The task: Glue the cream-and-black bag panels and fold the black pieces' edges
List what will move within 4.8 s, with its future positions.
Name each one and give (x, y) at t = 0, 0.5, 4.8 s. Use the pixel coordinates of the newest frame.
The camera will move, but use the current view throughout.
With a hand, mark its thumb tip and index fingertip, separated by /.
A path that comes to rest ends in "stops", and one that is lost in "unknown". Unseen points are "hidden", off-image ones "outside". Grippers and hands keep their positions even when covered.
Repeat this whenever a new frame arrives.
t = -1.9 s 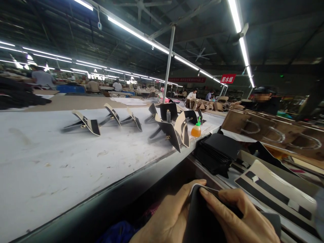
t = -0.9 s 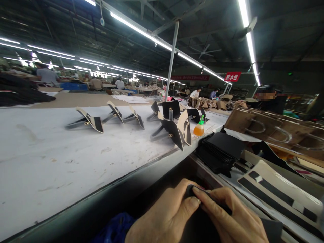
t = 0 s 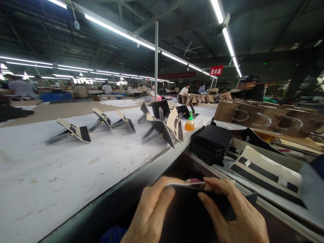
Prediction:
black bag panel with cream backing and handle: (190, 216) (194, 218) (207, 201)
left hand: (172, 183)/(181, 185) (172, 191)/(179, 188) (190, 181)/(197, 187)

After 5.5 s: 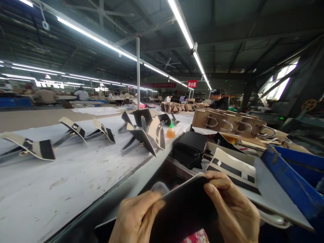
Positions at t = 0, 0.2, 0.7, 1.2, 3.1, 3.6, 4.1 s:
black bag panel with cream backing and handle: (180, 211) (181, 212) (183, 213) (188, 214) (168, 205) (200, 205) outside
left hand: (159, 197)/(167, 204) (159, 198)/(166, 207) (165, 203)/(168, 206) (177, 195)/(182, 204) unknown
right hand: (205, 183)/(208, 192) (204, 184)/(206, 193) (205, 184)/(208, 194) (200, 187)/(209, 195) (176, 194)/(179, 188) (242, 199)/(242, 204) (252, 141)/(253, 141)

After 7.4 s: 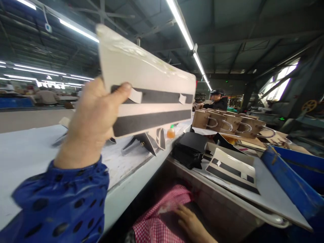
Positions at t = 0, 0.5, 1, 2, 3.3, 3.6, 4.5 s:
cream panel with black stripes: hidden (167, 205) (162, 207) (169, 188) hidden hidden (163, 205)
black lining piece: (185, 217) (210, 217) (200, 218) (156, 222) (162, 227) (163, 226) (161, 229)
right hand: (182, 226)/(177, 215) (215, 212)/(214, 215) unknown

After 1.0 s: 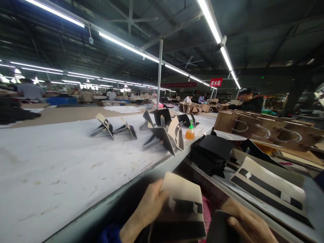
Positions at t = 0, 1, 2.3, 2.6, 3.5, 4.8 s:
cream panel with black stripes: (180, 208) (183, 190) hidden hidden (183, 205) (220, 203)
black lining piece: (223, 232) (179, 221) (185, 228) (185, 227) (184, 230) (188, 235)
left hand: (173, 190)/(173, 195) (179, 208)/(185, 189) (177, 205)/(182, 207) (172, 200)/(177, 205) (167, 200)/(172, 210) (176, 201)/(182, 201)

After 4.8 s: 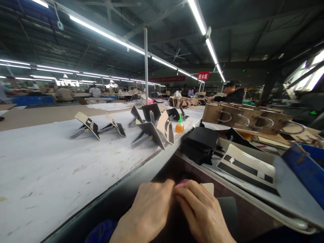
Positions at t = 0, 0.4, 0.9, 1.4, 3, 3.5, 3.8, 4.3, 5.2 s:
cream panel with black stripes: (207, 189) (189, 182) (191, 181) (205, 180) (200, 165) (204, 169) (205, 168) (201, 175) (207, 176)
black lining piece: (177, 223) (177, 224) (178, 227) (179, 227) (195, 195) (199, 198) (199, 198) (198, 206) (208, 209)
left hand: (166, 193)/(172, 191) (172, 196)/(174, 196) (173, 199)/(180, 204) (177, 204)/(184, 208) (178, 176)/(185, 172) (180, 181)/(187, 183) (190, 180)/(194, 172) (184, 186)/(188, 199) (212, 179)/(218, 172)
right hand: (184, 191)/(177, 190) (189, 188)/(187, 187) (188, 188)/(184, 186) (190, 188)/(185, 190) (223, 177)/(222, 174) (222, 179)/(220, 177) (216, 182)/(215, 184) (216, 180)/(216, 189) (222, 183)/(222, 193)

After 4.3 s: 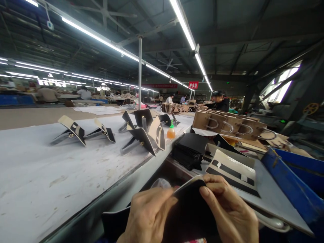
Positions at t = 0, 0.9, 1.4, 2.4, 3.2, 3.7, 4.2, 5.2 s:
cream panel with black stripes: (188, 182) (194, 183) (197, 184) (164, 210) (161, 210) (184, 213) hidden hidden
black lining piece: (185, 215) (194, 217) (181, 210) hidden hidden hidden hidden hidden
black lining piece: hidden hidden hidden hidden (196, 142) (196, 142) (196, 142) (190, 146)
left hand: (171, 195)/(175, 208) (197, 186)/(203, 179) (175, 166)/(178, 174) (165, 177)/(170, 175) (132, 182)/(134, 184) unknown
right hand: (201, 187)/(202, 196) (206, 189)/(206, 199) (220, 200)/(208, 195) (178, 186)/(183, 196) (163, 191)/(166, 185) (206, 219)/(197, 207) unknown

